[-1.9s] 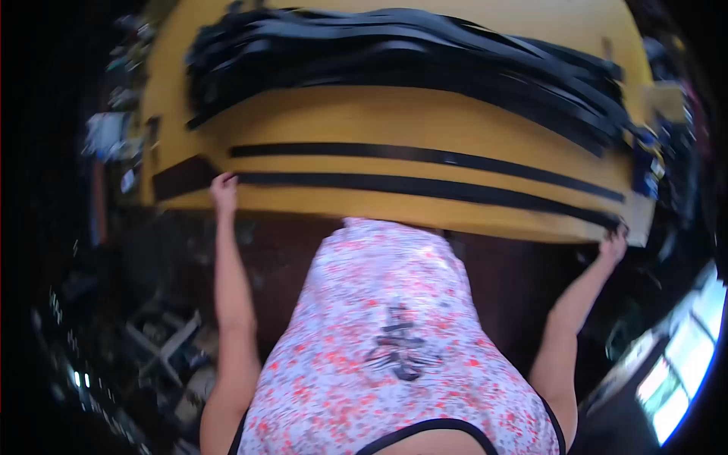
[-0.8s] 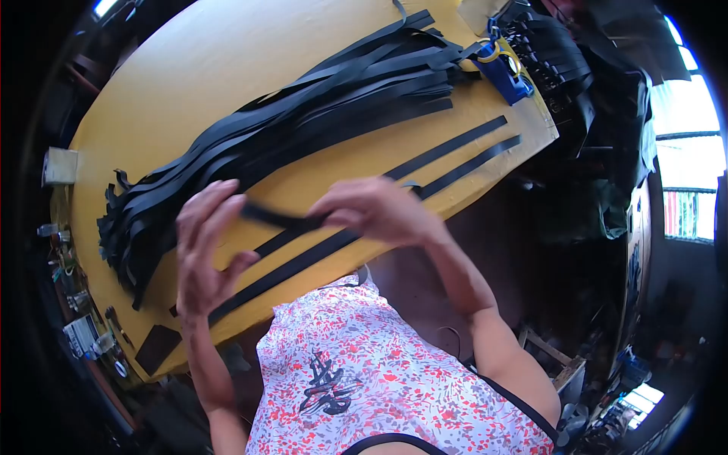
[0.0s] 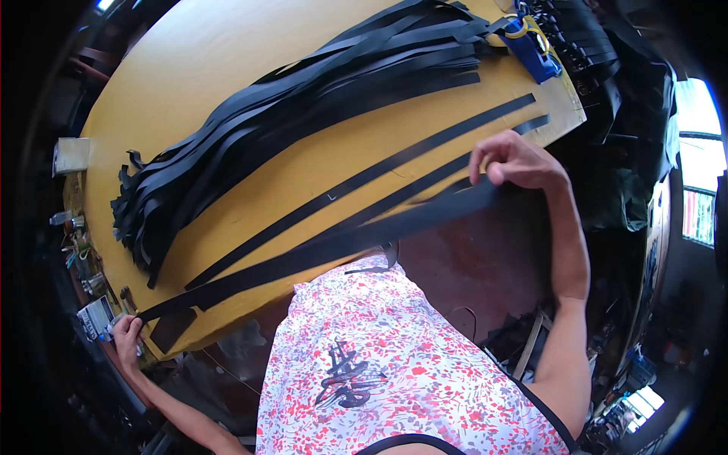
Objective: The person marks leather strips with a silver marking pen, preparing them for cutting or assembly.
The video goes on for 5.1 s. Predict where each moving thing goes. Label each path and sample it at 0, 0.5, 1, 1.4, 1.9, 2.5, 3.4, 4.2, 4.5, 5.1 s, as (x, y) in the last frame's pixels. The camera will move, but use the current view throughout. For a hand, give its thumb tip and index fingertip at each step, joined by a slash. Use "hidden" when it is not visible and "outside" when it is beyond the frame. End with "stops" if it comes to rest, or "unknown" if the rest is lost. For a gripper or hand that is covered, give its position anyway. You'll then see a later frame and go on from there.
long black leather strip: (336, 245) (405, 215) (389, 200) (378, 205) (342, 231) (270, 273) (269, 273) (275, 270) (266, 276) (266, 278)
left hand: (137, 318)/(139, 324) (194, 310)/(196, 315) (217, 303)/(216, 308) (208, 311)/(204, 304) (213, 311)/(209, 307) (206, 308)/(204, 307) (187, 326)/(168, 310) (192, 332)/(175, 310) (197, 332)/(179, 310) (201, 335)/(181, 311)
right hand: (487, 189)/(477, 179) (582, 142)/(585, 142) (544, 123)/(548, 117) (534, 130)/(531, 114) (407, 187)/(404, 179) (270, 278)/(257, 268) (256, 285)/(243, 275) (254, 286)/(245, 275) (227, 302)/(217, 289) (220, 303)/(215, 292)

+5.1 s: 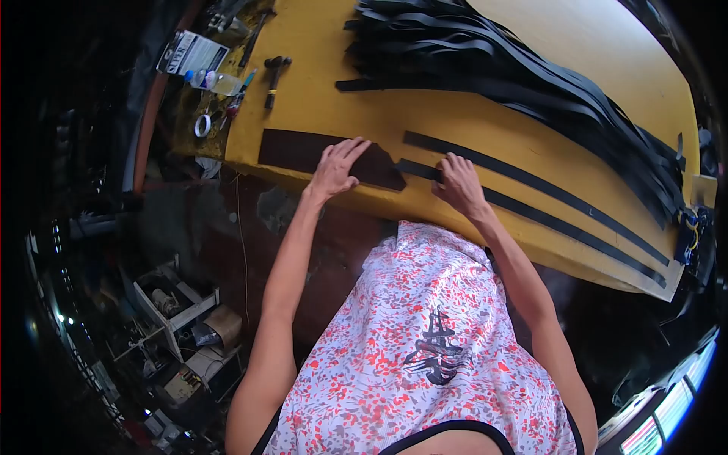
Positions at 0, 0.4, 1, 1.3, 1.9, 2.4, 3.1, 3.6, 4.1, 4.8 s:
long black leather strip: (540, 217) (525, 216) (546, 223) (567, 234) (537, 221) (532, 220) (543, 226) (541, 226) (538, 224) (534, 222)
dark brown leather piece: (324, 155) (332, 159) (349, 164) stops
red-handled knife with blue blade: (238, 99) (238, 99) (238, 99) (238, 99) (238, 99) (243, 106) (346, 179) (367, 208) (362, 213) (374, 218)
left hand: (370, 187)/(366, 142) (366, 174)/(367, 138) (275, 89)/(262, 83) (277, 84)/(268, 80) (262, 90)/(254, 85) (247, 113)/(248, 112) (358, 189)/(340, 167) (380, 188)/(375, 175) (375, 191)/(373, 179) (391, 197)/(390, 183)
right hand: (438, 183)/(445, 168) (434, 188)/(438, 172) (408, 191)/(411, 173) (408, 190)/(414, 176) (414, 190)/(417, 173) (419, 180)/(424, 166) (425, 183)/(424, 169) (422, 193)/(420, 176) (421, 192)/(420, 177) (418, 193)/(418, 182)

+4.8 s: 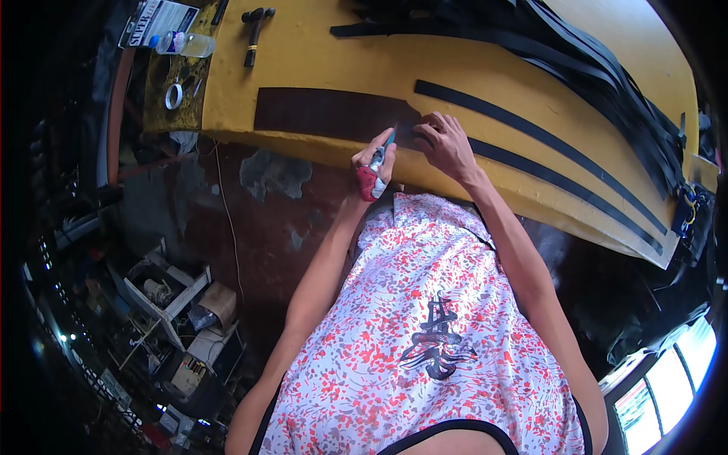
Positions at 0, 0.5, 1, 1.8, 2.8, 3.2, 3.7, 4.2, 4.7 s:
red-handled knife with blue blade: (374, 169) (386, 170) (386, 171) (393, 169) stops
left hand: (391, 146)/(390, 131) (399, 146)/(398, 132) stops
right hand: (420, 141)/(419, 128) (419, 139)/(418, 130) (418, 139)/(418, 129) (418, 142)/(417, 136) (421, 144)/(416, 134) (437, 104)/(440, 89) (430, 117)/(432, 107) (416, 137)/(414, 130) (418, 142)/(413, 132)

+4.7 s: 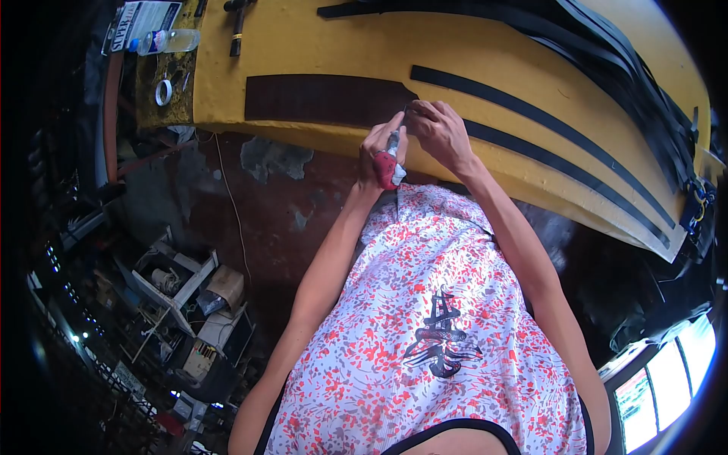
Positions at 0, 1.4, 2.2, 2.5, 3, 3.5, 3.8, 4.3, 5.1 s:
long black leather strip: (551, 159) (552, 158) (552, 161) (551, 160) (548, 162) (557, 166) (563, 165) (575, 170) (605, 193)
red-handled knife with blue blade: (389, 158) (394, 154) (391, 155) (394, 162) (396, 160) (367, 149) (281, 107) (299, 61) (304, 66)
left hand: (400, 129)/(400, 115) (401, 124)/(402, 110) (397, 128)/(398, 114) (397, 131)/(398, 117) (399, 134)/(398, 119) (382, 129)/(384, 116) (298, 87)/(299, 76) (280, 50)/(287, 31) (447, 114)/(445, 112)
right hand: (418, 128)/(412, 118) (420, 127)/(412, 119) (416, 125)/(409, 118) (416, 124)/(410, 118) (418, 122)/(413, 119) (420, 121)/(418, 114) (428, 120)/(429, 108) (450, 118)/(454, 107) (487, 140)/(496, 130)

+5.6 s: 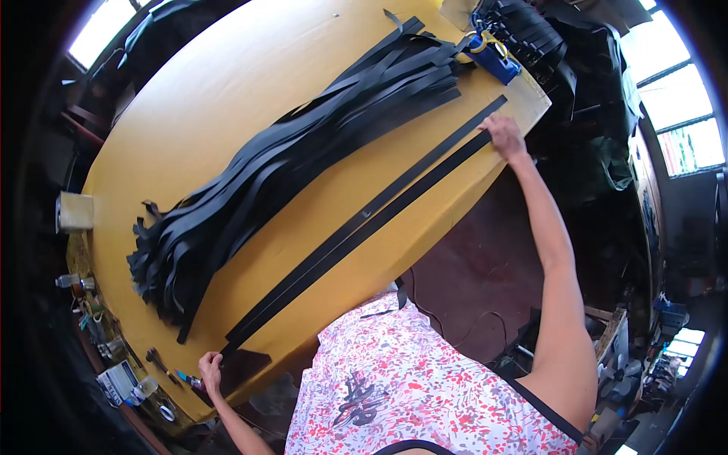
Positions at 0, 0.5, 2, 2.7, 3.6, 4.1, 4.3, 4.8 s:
long black leather strip: (366, 231) (361, 207) (355, 203) stops
long black leather strip: (366, 232) (378, 171) hidden hidden hidden hidden hidden hidden
blue tape dispenser: (491, 57) (491, 57) (454, 14) (449, 17) stops
bundle of black leather strips: (279, 157) (279, 157) (279, 157) (279, 157) (258, 164) (265, 139) stops
left hand: (218, 357)/(218, 357) (213, 329)/(213, 330) (225, 340)/(216, 338) (223, 286)/(195, 276) (185, 243)/(161, 236) (201, 215)/(190, 214) (197, 216)/(190, 217) (171, 291)/(171, 284)
right hand: (480, 128)/(485, 127) (483, 80)/(489, 78) (456, 16)/(464, 10) (398, 58)/(389, 33) (361, 89)/(337, 66) (312, 133)/(303, 117) (274, 177)/(271, 176) (275, 102)/(262, 101)

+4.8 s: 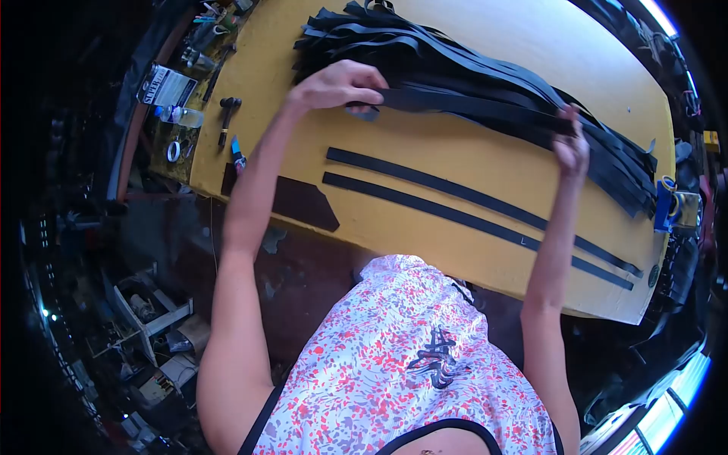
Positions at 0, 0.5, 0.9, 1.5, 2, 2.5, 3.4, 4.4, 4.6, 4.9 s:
long black leather strip: (472, 106) (531, 200) (542, 212) (518, 188) (509, 188) (567, 211) (528, 262) (479, 248) (489, 251) (481, 257)
left hand: (377, 101)/(381, 96) (279, 142)/(276, 142) (275, 138)/(267, 138) (302, 122)/(301, 119) (313, 127)/(315, 122) (293, 123)/(293, 122) (291, 182)/(293, 179) (303, 189)/(305, 186) (301, 188)/(300, 186) (290, 190)/(290, 191)
right hand: (579, 122)/(576, 111) (646, 249)/(648, 244) (640, 256)/(643, 259) (656, 254)/(656, 255) (661, 266)/(657, 268) (659, 276)/(661, 279) (606, 288)/(614, 296) (609, 289)/(616, 296) (600, 290)/(604, 289) unknown

